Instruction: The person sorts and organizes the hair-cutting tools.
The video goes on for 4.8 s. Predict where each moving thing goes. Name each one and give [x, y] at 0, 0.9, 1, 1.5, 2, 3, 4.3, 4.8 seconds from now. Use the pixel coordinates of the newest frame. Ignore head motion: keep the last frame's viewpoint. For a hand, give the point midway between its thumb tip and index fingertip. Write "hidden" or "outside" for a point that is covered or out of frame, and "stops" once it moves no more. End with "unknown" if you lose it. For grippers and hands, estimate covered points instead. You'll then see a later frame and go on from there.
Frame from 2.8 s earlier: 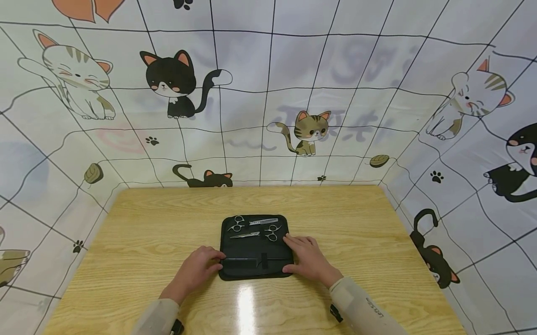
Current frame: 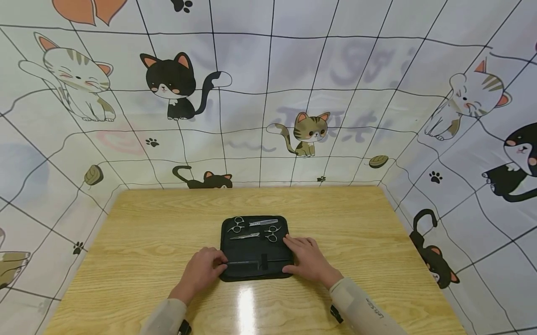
left hand: [229, 266] [225, 255] [224, 252] [223, 243] [224, 237] [227, 235] [222, 231] [225, 229]

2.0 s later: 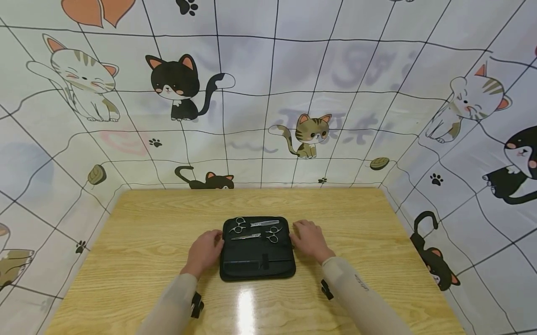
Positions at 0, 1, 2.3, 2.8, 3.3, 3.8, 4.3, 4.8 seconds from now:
left hand: [225, 237] [228, 235] [224, 231] [226, 229] [227, 227] [227, 226] [229, 225] [230, 231]

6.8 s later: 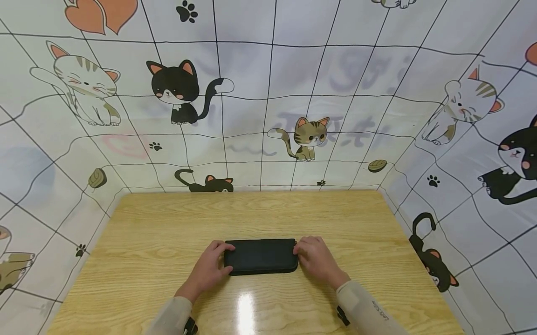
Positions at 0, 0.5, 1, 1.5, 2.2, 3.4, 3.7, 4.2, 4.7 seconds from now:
left hand: [237, 259] [245, 256] [253, 259] [259, 260] stops
right hand: [300, 255] [303, 241] [300, 242] [298, 242] [299, 243] [300, 244] [304, 245] [305, 249] [306, 251]

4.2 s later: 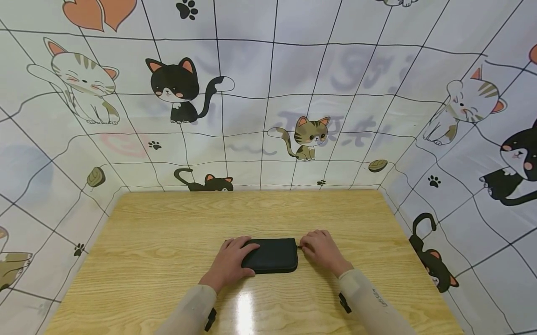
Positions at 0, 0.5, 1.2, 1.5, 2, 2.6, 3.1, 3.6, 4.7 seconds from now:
right hand: [305, 249] [306, 251] [306, 255] [305, 258] [304, 265] [303, 269] [299, 274] [295, 277] [285, 279]

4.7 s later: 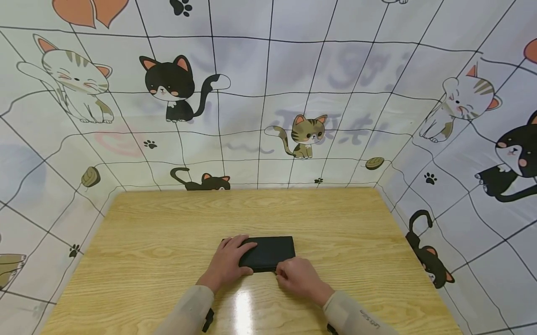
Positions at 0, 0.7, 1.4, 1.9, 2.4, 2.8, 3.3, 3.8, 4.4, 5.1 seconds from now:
right hand: [283, 277] [274, 278] [270, 278] [273, 262] [273, 256] stops

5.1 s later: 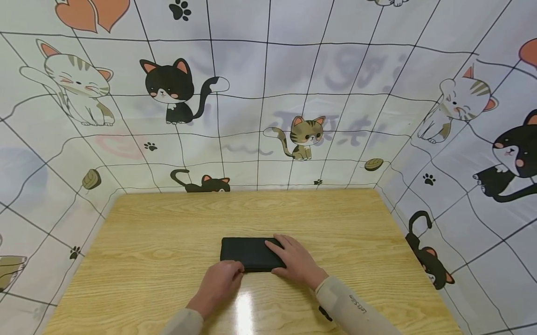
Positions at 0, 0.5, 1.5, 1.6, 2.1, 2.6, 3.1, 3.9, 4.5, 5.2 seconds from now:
left hand: [246, 273] [234, 273] [227, 272] [227, 272] [225, 272] [223, 269] [222, 267] [221, 264] stops

